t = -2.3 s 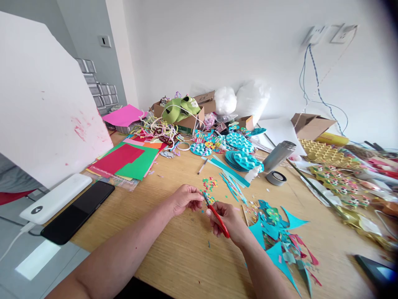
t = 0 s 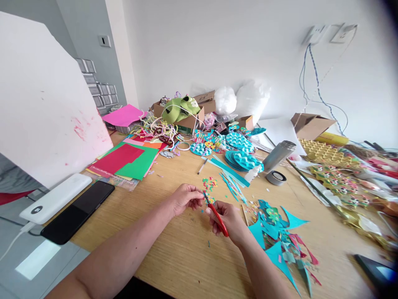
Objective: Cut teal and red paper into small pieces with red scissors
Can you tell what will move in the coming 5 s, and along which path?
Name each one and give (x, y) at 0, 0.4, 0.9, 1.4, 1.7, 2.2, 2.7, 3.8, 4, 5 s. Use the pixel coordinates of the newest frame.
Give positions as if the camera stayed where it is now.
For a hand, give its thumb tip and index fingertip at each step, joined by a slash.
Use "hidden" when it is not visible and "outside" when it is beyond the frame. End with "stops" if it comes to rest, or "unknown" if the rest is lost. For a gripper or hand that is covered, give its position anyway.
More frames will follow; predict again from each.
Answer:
red-handled scissors: (216, 215) (216, 215) (216, 215) (216, 215) (216, 215) (224, 209) (231, 205) (227, 204) (259, 201) (323, 265)
left hand: (205, 196)/(204, 197) (205, 197)/(204, 198) (205, 195)/(203, 197) (205, 196)/(203, 197) (205, 195)/(203, 197) (200, 197)/(198, 197) (194, 201)/(194, 203) (204, 203)/(205, 205) (206, 200)/(206, 201) (205, 201)/(204, 201)
right hand: (203, 211)/(213, 216) (203, 211)/(212, 217) (203, 211)/(213, 216) (203, 211)/(212, 216) (203, 211)/(212, 216) (212, 202)/(219, 210) (222, 196)/(226, 203) (217, 198)/(224, 197) (249, 191)/(253, 195) (303, 243)/(302, 251)

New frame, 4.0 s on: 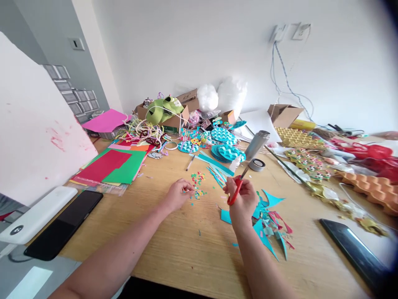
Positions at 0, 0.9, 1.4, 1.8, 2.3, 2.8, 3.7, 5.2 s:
red-handled scissors: (238, 187) (287, 230) (275, 229) (278, 236) (238, 240) (217, 243) (210, 236) (210, 236)
right hand: (229, 179)/(233, 182) (271, 215)/(271, 222) (261, 215)/(263, 224) (263, 222)/(266, 232) (228, 233)/(232, 232) (217, 242)/(219, 241) (198, 210)/(203, 192) unknown

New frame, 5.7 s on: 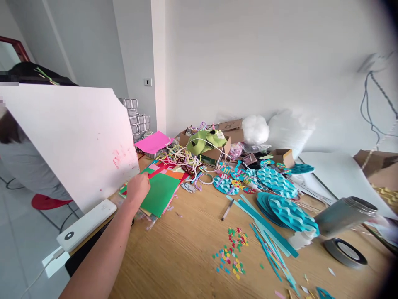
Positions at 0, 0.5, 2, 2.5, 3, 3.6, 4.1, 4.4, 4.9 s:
red paper sheet: (151, 174) (242, 237) (254, 246) (247, 218) (254, 208) (275, 238) (267, 212) (258, 203) (263, 207)
yellow paper sheet: hidden (203, 232) (161, 209) stops
left hand: (146, 179)/(148, 178) (211, 215)/(214, 219) (246, 242)/(247, 241) (241, 220)/(239, 216) (249, 209)/(246, 206) (266, 233)/(265, 227) (257, 222)/(254, 217) (249, 211)/(245, 203) (254, 214)/(249, 206)

